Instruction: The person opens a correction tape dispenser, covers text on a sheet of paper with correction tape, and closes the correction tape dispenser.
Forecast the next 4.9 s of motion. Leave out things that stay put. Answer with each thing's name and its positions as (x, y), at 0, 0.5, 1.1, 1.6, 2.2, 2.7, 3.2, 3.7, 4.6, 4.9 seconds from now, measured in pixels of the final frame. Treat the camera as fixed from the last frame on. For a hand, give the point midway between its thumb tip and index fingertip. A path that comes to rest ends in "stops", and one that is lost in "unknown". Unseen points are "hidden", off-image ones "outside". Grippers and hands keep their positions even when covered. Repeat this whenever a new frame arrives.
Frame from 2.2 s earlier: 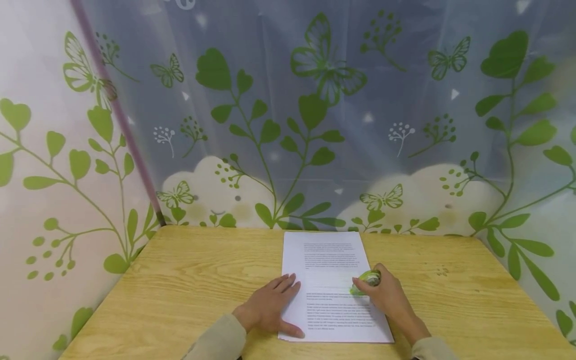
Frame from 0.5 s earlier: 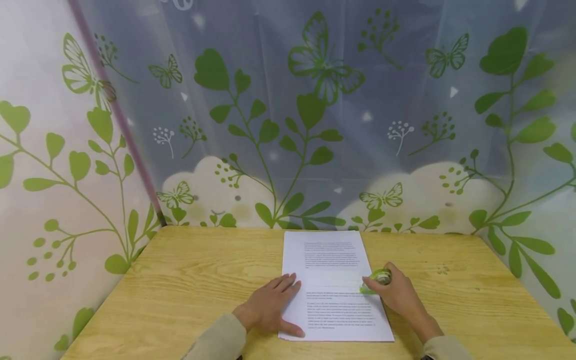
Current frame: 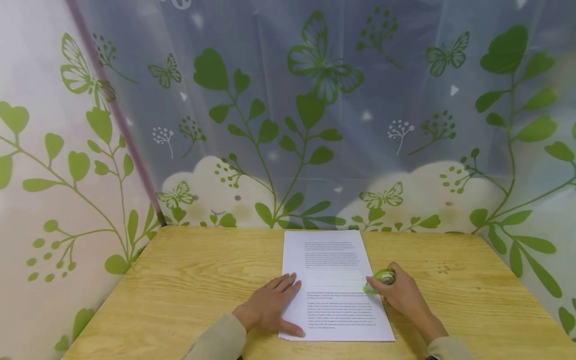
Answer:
green correction tape dispenser: (381, 279) (388, 279) (391, 275) (332, 277) (324, 280) (323, 281) (323, 281) (321, 281) (327, 281) (328, 281)
right hand: (371, 273) (379, 269) (384, 262) (326, 264) (318, 269) (317, 271) (317, 270) (315, 272) (320, 274) (322, 274)

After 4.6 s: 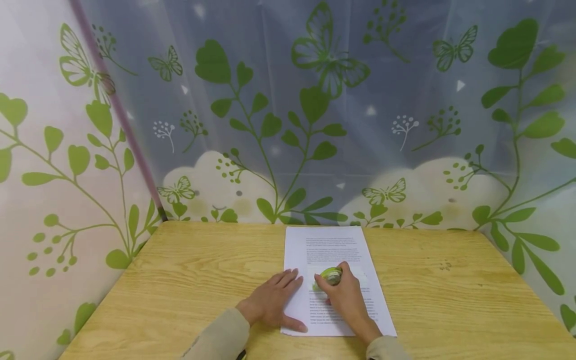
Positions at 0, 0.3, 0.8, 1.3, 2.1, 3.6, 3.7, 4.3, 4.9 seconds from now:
green correction tape dispenser: (328, 277) (330, 277) (334, 278) (338, 278) (345, 278) (352, 279) (353, 279) (356, 279) (361, 279)
right hand: (322, 270) (323, 270) (327, 271) (331, 271) (337, 273) (345, 273) (345, 273) (348, 273) (352, 272)

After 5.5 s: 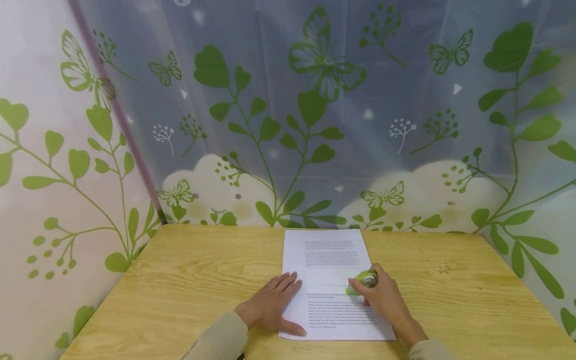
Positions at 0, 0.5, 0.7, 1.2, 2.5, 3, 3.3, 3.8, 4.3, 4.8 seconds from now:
green correction tape dispenser: (363, 281) (367, 281) (369, 281) (375, 282) (385, 282) (388, 282) (389, 282) (400, 279) (374, 278) (326, 282)
right hand: (353, 274) (358, 274) (359, 275) (365, 275) (374, 275) (377, 275) (378, 275) (393, 267) (367, 264) (319, 272)

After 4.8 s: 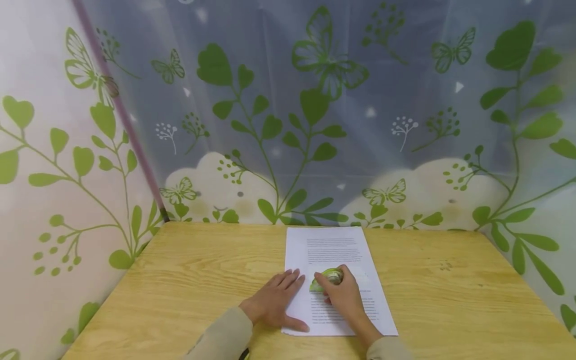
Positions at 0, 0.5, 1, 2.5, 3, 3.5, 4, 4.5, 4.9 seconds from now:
green correction tape dispenser: (328, 279) (327, 280) (326, 280) (330, 279) (335, 279) (339, 279) (345, 280) (348, 281) (351, 280)
right hand: (321, 269) (319, 271) (319, 271) (324, 273) (328, 273) (333, 273) (337, 274) (340, 274) (342, 275)

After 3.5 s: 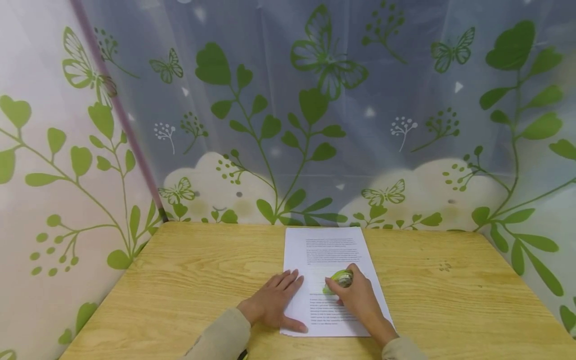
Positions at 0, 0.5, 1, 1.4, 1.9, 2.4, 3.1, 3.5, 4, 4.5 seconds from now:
green correction tape dispenser: (338, 280) (344, 280) (347, 281) (350, 281) (352, 282) (356, 282) (360, 282) (364, 281) (368, 282) (373, 281)
right hand: (331, 274) (336, 274) (339, 275) (341, 275) (344, 276) (347, 276) (351, 275) (354, 275) (359, 275) (363, 274)

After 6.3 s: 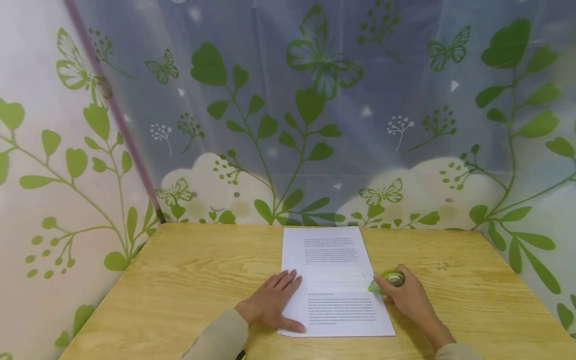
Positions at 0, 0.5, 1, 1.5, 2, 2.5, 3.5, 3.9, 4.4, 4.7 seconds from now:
green correction tape dispenser: (388, 281) (390, 281) (380, 279) (328, 280) (323, 282) (322, 282) (326, 283) (331, 283) (336, 283) (339, 282)
right hand: (378, 273) (380, 269) (370, 266) (322, 269) (317, 273) (315, 274) (320, 275) (325, 275) (329, 275) (332, 275)

